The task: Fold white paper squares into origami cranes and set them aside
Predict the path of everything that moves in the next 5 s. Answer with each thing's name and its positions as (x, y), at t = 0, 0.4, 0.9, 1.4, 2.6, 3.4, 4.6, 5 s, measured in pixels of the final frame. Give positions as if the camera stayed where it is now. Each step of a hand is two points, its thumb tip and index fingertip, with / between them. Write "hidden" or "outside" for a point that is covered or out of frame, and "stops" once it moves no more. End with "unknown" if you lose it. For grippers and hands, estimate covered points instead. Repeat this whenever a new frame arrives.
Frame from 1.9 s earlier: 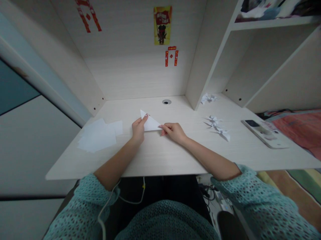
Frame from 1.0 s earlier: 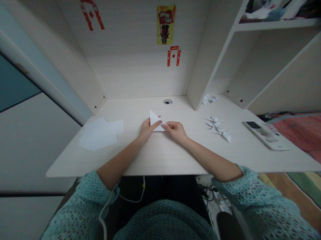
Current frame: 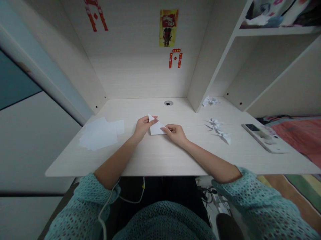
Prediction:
white origami paper square: (156, 127) (155, 128) (154, 129) (158, 123) (162, 122) (157, 120) (162, 118) (163, 117)
left hand: (157, 120)/(156, 118) (154, 117)/(153, 119) (148, 113)/(152, 120) (157, 120)/(156, 126) (160, 126)/(160, 124) (149, 117)/(149, 118) (153, 121)/(152, 125) (152, 116)/(156, 122)
right hand: (163, 128)/(164, 133) (162, 129)/(163, 134) (162, 130)/(162, 134) (165, 124)/(162, 129) (172, 121)/(172, 114) (162, 132)/(162, 120) (173, 118)/(173, 124) (173, 117)/(174, 123)

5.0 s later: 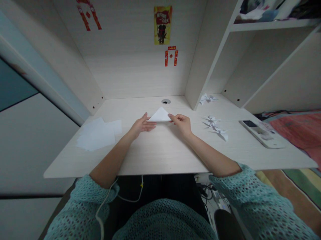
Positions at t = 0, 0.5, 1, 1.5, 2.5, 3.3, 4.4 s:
white origami paper square: (160, 116) (158, 119) (160, 123) (160, 123) (159, 127) (160, 122) (158, 119)
left hand: (150, 115)/(154, 121) (155, 119)/(154, 116) (158, 121)/(158, 120) (159, 122)/(158, 119) (159, 123)/(160, 123) (157, 120)/(159, 121) (158, 121)/(159, 124)
right hand: (170, 115)/(171, 121) (167, 118)/(168, 124) (165, 121)/(164, 115) (165, 121)/(164, 117) (164, 123)/(162, 120) (160, 123)/(163, 129) (162, 123)/(163, 127)

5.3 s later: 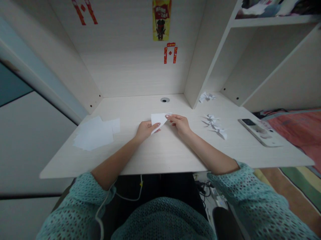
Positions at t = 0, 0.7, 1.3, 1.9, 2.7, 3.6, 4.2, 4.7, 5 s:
white origami paper square: (158, 120) (157, 119) (161, 118) (155, 128) (147, 121) (154, 125) (154, 128) (159, 120) (156, 118)
left hand: (161, 124)/(160, 127) (159, 122)/(159, 125) (162, 124)/(162, 125) (157, 119)/(157, 122) (146, 112)/(146, 114) (156, 118)/(157, 120) (151, 116)/(151, 115) (154, 117)/(156, 117) (152, 117)/(153, 118)
right hand: (167, 116)/(168, 118) (174, 111)/(171, 115) (166, 117)/(166, 123) (158, 124)/(159, 129) (158, 124)/(161, 130) (158, 125)/(158, 123) (158, 126)/(159, 129) (164, 119)/(162, 122) (161, 122)/(163, 113)

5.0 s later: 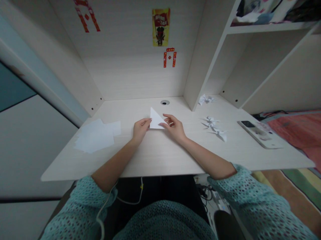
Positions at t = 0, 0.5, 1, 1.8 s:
right hand: (161, 124)/(163, 116) (160, 127)/(161, 118) (168, 117)/(166, 125) (168, 120)/(169, 111)

